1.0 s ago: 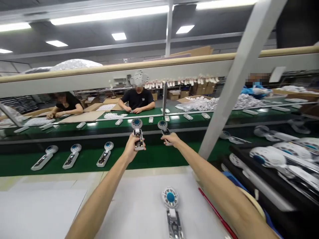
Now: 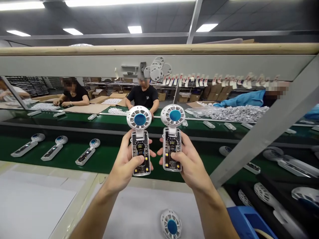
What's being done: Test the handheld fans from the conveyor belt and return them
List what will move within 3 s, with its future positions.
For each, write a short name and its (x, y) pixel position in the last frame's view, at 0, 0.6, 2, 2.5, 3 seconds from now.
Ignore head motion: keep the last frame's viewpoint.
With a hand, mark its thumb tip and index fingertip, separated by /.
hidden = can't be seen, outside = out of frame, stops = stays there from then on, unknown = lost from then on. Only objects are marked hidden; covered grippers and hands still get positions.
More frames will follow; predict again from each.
white handheld fan with blue center: (140, 141) (140, 140) (136, 151) (120, 155) (134, 147)
white handheld fan with blue center: (172, 138) (169, 138) (180, 136) (169, 143) (163, 147)
left hand: (146, 153)/(137, 130) (147, 154)/(136, 129) (144, 145)/(141, 142) (128, 141)/(125, 144) (142, 145)/(137, 143)
right hand: (169, 152)/(170, 131) (166, 152)/(169, 130) (174, 146)/(179, 126) unknown

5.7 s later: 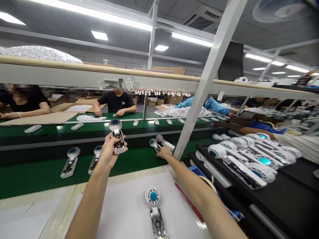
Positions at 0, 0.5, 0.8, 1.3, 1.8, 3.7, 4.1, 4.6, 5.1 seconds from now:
white handheld fan with blue center: (118, 136) (124, 124) (127, 126) (127, 130) (125, 130) (115, 133) (108, 150) (53, 151) (53, 151)
white handheld fan with blue center: (157, 147) (146, 117) (146, 121) (141, 126) (142, 126) (144, 129) (136, 145) (124, 149) (124, 149)
white handheld fan with blue center: hidden hidden hidden hidden (121, 143) (121, 143) (121, 143) (110, 143) (105, 144)
white handheld fan with blue center: hidden hidden (160, 129) (160, 129) (160, 129) (160, 129) (160, 129) (143, 134) (139, 128)
left hand: (120, 139)/(117, 131) (125, 141)/(118, 128) (131, 142)/(121, 127) (132, 143)/(126, 127) (133, 144)/(124, 128) (118, 140)/(112, 139) (107, 151)/(103, 152) (117, 151)/(110, 149) (106, 145)/(104, 145)
right hand: (155, 147)/(158, 146) (147, 132)/(146, 130) (146, 142)/(149, 128) (145, 142)/(147, 125) (146, 141)/(148, 125) (146, 137)/(149, 134) (135, 150)/(136, 151) (141, 138)/(144, 138) (143, 135)/(141, 137)

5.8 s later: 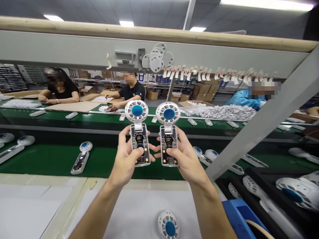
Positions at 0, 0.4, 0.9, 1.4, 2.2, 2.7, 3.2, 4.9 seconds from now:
white handheld fan with blue center: hidden hidden hidden (120, 136) (125, 132) (98, 143) (130, 143) hidden
white handheld fan with blue center: (168, 133) (171, 135) (164, 137) (161, 137) (159, 134) (193, 160) hidden (155, 144)
white handheld fan with blue center: hidden hidden hidden hidden hidden (170, 155) (170, 155) (186, 133)
left hand: (145, 145)/(134, 127) (145, 148)/(136, 124) (146, 148)/(138, 125) (144, 146)/(137, 125) (146, 148)/(140, 128) (116, 135)/(110, 136) (139, 142)/(133, 141) unknown
right hand: (165, 147)/(168, 125) (168, 150)/(172, 125) (164, 150)/(168, 126) (164, 149)/(167, 127) (164, 148)/(168, 125) (188, 148)/(186, 145) unknown

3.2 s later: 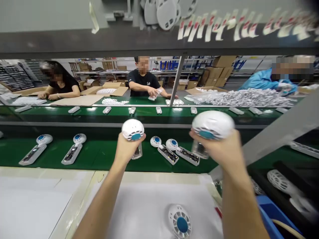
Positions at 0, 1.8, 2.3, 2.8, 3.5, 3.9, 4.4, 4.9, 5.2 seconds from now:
white handheld fan with blue center: (134, 137) hidden (68, 145) stops
white handheld fan with blue center: (164, 150) hidden (155, 126) (149, 123) (138, 126) hidden hidden (148, 142) (155, 151)
white handheld fan with blue center: (182, 151) (234, 120) (230, 122) hidden hidden hidden hidden (247, 154) (182, 145)

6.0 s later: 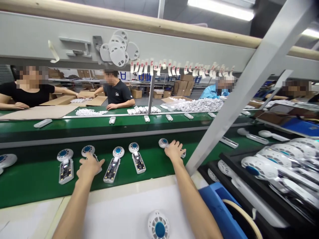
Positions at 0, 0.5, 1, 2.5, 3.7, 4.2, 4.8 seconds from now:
white handheld fan with blue center: (92, 157) (94, 139) (117, 138) (108, 138) (66, 156) (30, 164) (119, 153)
white handheld fan with blue center: (171, 147) (160, 141) (147, 131) (136, 137) hidden hidden (155, 141)
left hand: (104, 156)/(89, 155) (104, 142)/(98, 144) (129, 148)/(119, 131) (120, 149)/(113, 129) (89, 143)/(81, 147) (67, 147)/(61, 152) (128, 158)/(120, 143)
right hand: (167, 147)/(173, 142) (157, 141)/(158, 143) (153, 141)/(155, 124) (145, 147)/(147, 125) unknown

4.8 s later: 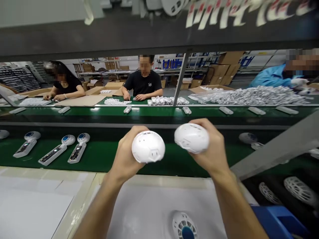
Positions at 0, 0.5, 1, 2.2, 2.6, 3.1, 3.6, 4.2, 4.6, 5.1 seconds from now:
white handheld fan with blue center: (148, 146) (144, 149) (133, 150) (104, 155) stops
white handheld fan with blue center: (192, 138) (175, 149) (164, 152) stops
white handheld fan with blue center: (251, 141) (251, 141) (185, 140) (138, 137) (134, 138) (135, 140) (128, 136) (130, 135) (127, 135) (125, 134)
white handheld fan with blue center: hidden (246, 142) (246, 142) (246, 142) (215, 147) (201, 144) (181, 140) (174, 129) (168, 131) (168, 132)
left hand: (157, 153)/(149, 135) (152, 146)/(146, 131) (136, 144)/(129, 135) (159, 150)/(153, 128) (156, 149)/(151, 128) (156, 149)/(152, 129) (154, 147)/(148, 125) (154, 147)/(147, 123) stops
right hand: (184, 139)/(184, 134) (169, 143)/(176, 128) (180, 145)/(184, 140) (197, 138)/(205, 132) (200, 144)/(212, 139) (203, 149)/(208, 146) (183, 140)/(182, 140) (175, 143)/(175, 122) (172, 145)/(173, 119) (171, 145)/(174, 119)

